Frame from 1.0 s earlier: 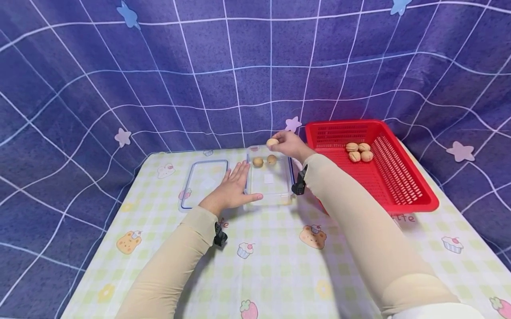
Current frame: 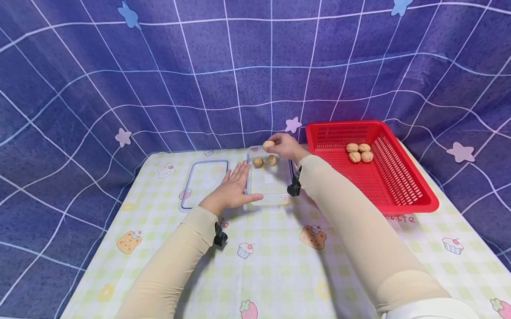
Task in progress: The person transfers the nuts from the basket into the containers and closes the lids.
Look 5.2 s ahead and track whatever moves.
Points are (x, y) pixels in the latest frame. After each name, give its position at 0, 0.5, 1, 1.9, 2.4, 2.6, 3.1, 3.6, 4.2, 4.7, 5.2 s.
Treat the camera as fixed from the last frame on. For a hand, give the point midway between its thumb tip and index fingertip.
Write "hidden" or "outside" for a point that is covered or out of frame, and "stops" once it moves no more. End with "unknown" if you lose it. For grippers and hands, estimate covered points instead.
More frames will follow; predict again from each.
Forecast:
tan walnut: (268, 144) (278, 177) stops
right hand: (263, 146) (263, 144) (265, 140) (283, 127) (307, 124) (317, 123) (336, 125) (346, 130) (351, 138) (346, 144) (343, 151)

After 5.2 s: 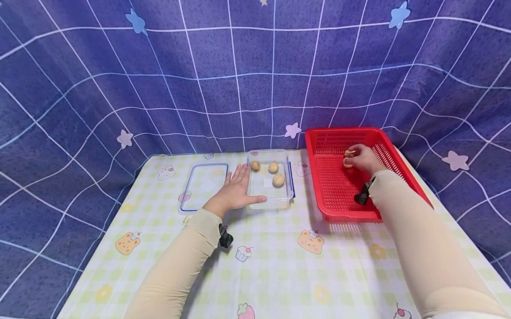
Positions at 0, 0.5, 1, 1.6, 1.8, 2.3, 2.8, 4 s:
tan walnut: (348, 163) (345, 161) (344, 161) (345, 160) (345, 157) (345, 150) (340, 143) (316, 133)
right hand: (341, 156) (339, 161) (338, 162) (339, 160) (340, 158) (338, 152) (332, 143) (309, 133)

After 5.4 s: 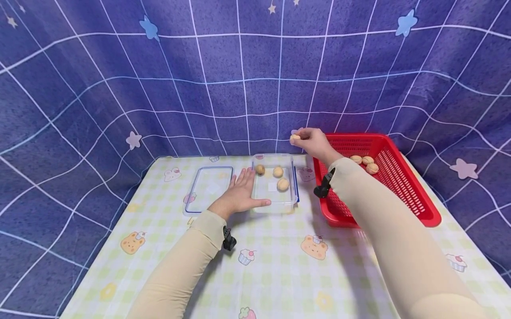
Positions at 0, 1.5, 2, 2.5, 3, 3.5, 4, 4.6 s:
tan walnut: (295, 138) (282, 149) (284, 152) (284, 153) (284, 170) stops
right hand: (287, 139) (275, 149) (277, 153) (278, 155) (279, 153) (287, 137) (312, 129) (334, 134)

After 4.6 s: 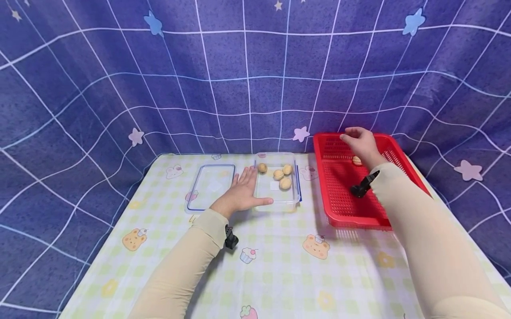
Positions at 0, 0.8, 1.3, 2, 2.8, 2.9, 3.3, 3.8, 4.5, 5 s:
tan walnut: (357, 160) (357, 160) (357, 160) (354, 161) (352, 159) (352, 158) (352, 156) (351, 151) (347, 142) (340, 138)
right hand: (338, 133) (348, 142) (351, 147) (349, 155) (346, 161) (345, 161) (345, 159) (345, 153) (340, 144) (333, 140)

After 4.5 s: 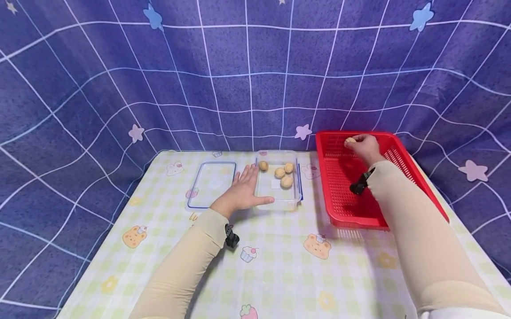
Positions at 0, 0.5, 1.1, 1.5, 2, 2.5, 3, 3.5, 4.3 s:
tan walnut: (350, 141) (343, 137) (334, 133) (328, 131) (320, 130) (311, 130) (303, 132) (293, 135) (285, 140)
right hand: (342, 143) (336, 138) (327, 134) (321, 132) (313, 131) (304, 131) (296, 133) (287, 135) (278, 140)

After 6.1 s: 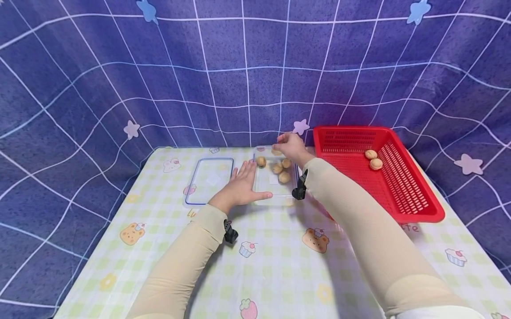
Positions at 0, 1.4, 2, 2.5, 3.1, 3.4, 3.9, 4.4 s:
tan walnut: (276, 150) (276, 161) stops
right hand: (270, 144) (318, 113) (344, 109) (358, 117) (363, 129) (366, 135) (363, 141) (360, 147)

